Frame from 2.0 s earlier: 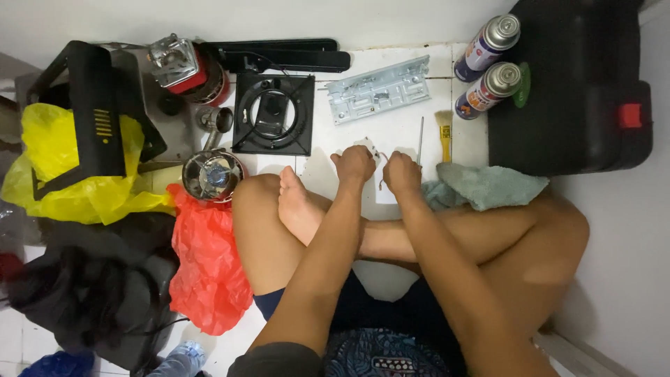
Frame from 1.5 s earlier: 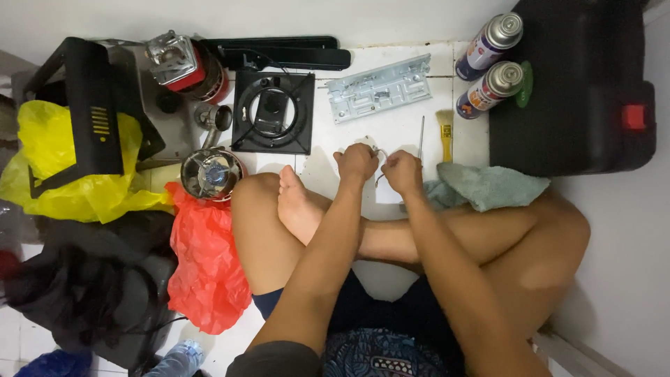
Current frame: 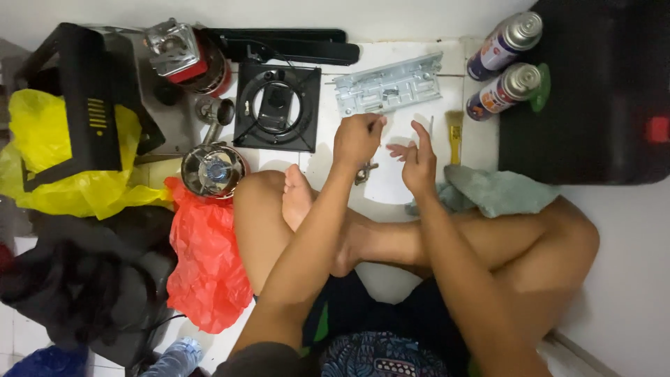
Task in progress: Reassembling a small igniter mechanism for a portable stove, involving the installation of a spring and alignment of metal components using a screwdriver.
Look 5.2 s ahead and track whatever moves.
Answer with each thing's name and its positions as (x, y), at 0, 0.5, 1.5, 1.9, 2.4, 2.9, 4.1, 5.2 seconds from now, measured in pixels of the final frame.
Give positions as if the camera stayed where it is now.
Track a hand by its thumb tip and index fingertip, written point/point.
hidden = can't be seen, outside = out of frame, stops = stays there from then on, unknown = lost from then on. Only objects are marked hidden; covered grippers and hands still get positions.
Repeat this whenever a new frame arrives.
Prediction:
thin bent metal tube: (380, 123) (362, 127) (377, 145) (378, 144) (382, 147) (356, 129) (363, 129) (384, 149)
left hand: (380, 122)/(382, 125) (360, 138)/(362, 140) (372, 151)/(373, 149) (376, 151)/(376, 147) (379, 152)/(379, 150) (354, 132)/(355, 129) (363, 132)/(363, 130) (383, 152)/(383, 154)
right hand: (415, 146)/(414, 125) (385, 149)/(389, 142) (387, 147)/(388, 144) (390, 143)/(390, 143) (394, 138)/(391, 141) (401, 141)/(399, 143) (399, 180)/(401, 183) (396, 144)/(392, 145)

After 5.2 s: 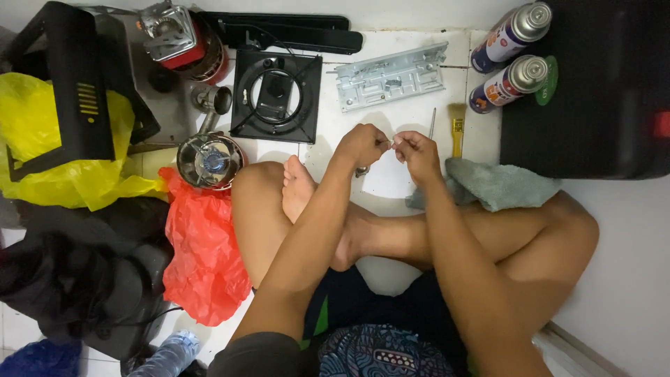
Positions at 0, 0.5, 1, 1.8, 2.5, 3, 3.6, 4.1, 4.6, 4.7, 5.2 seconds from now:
thin bent metal tube: (386, 143) (385, 143) (384, 142) (384, 141) (382, 140) (371, 132) (368, 130) (369, 131) (373, 136) stops
left hand: (385, 146)/(385, 148) (383, 147)/(384, 149) (382, 145)/(382, 146) (382, 144)/(382, 147) (381, 144)/(381, 146) (363, 143)/(367, 137) (365, 135)/(363, 134) (364, 137)/(363, 135) (367, 142)/(367, 140) stops
right hand: (398, 139)/(394, 139) (399, 139)/(395, 140) (397, 141)/(393, 141) (398, 140)/(395, 138) (402, 131)/(396, 137) (381, 133)/(377, 125) (375, 132)/(371, 125) (381, 127)/(378, 127) (390, 126)/(386, 124) (394, 126)/(391, 124) (389, 131)/(391, 129)

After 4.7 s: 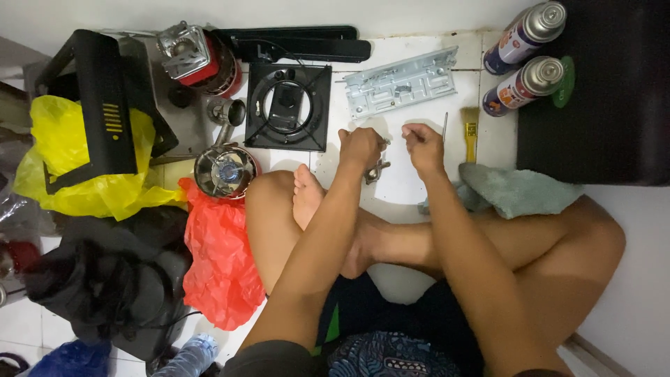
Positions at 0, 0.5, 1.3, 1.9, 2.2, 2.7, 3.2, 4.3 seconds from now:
thin bent metal tube: (385, 142) (388, 141) (392, 144) (393, 147) (394, 149) (395, 150) (396, 141) (371, 96)
left hand: (377, 148)/(380, 148) (379, 149)/(383, 146) (387, 148)/(390, 152) (387, 151)/(390, 152) (386, 157)/(387, 153) (386, 154)/(387, 153) (391, 146)/(391, 149) (364, 103)/(364, 104)
right hand: (406, 131)/(403, 130) (401, 137)/(403, 134) (396, 140)/(398, 136) (396, 141)/(400, 138) (397, 142)/(399, 140) (397, 143)/(400, 141) (404, 128)/(405, 134) (415, 130)/(413, 135)

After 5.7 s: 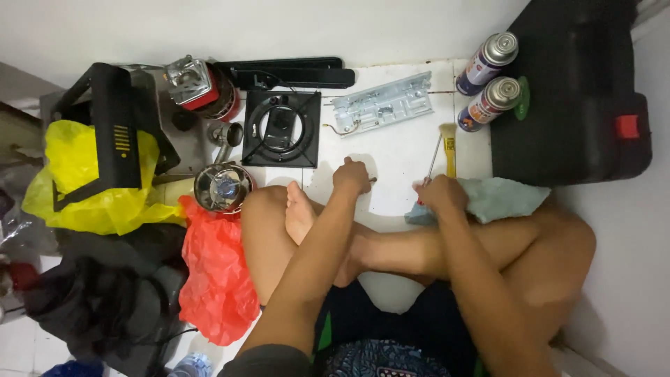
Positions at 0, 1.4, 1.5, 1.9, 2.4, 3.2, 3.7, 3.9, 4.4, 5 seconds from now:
red-handled screwdriver: (431, 168) (402, 167) (398, 171) (387, 178) (383, 183) (390, 181) stops
metal gas valve assembly: (366, 182) (346, 136) (346, 139) (341, 141) (343, 146) (343, 144) (347, 143) (350, 138) (357, 136) (365, 143)
left hand: (363, 188)/(358, 174) (340, 136)/(344, 126) (345, 137)/(343, 125) (327, 128)/(336, 124) (330, 131)/(341, 130) (327, 129)/(337, 137) (340, 132)/(341, 135) (357, 140)/(344, 131) (351, 129)/(354, 128) (355, 130)/(367, 129)
right hand: (416, 189)/(430, 193) (402, 177)/(399, 181) (399, 183)/(395, 187) (395, 187)/(387, 197) stops

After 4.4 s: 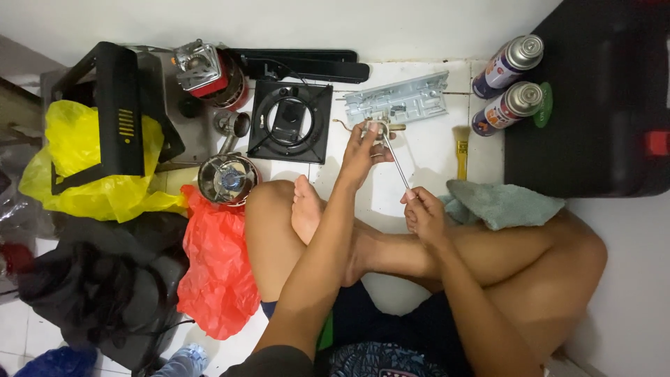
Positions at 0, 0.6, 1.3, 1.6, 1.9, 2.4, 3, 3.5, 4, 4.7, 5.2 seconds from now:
left hand: (373, 124)/(375, 122) (379, 126)/(390, 125) (375, 125)/(371, 112) (390, 133)/(370, 106) (391, 144)/(377, 123) (390, 148)/(375, 122) (390, 148)/(379, 134) stops

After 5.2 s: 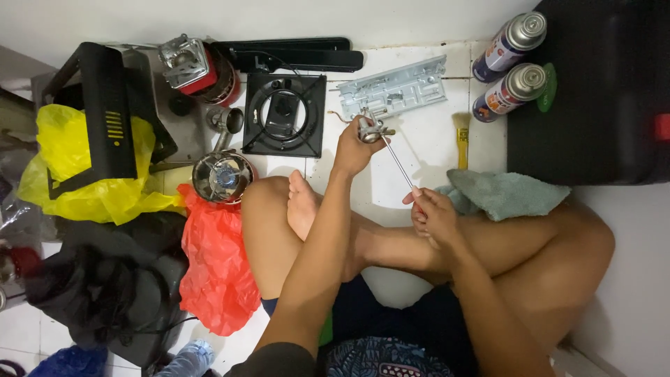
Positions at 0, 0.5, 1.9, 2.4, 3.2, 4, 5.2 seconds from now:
left hand: (387, 144)/(376, 130) (381, 144)/(373, 132) (377, 149)/(369, 140) (373, 148)/(366, 137) (374, 151)/(362, 134) (372, 147)/(365, 134) (379, 143)/(369, 134)

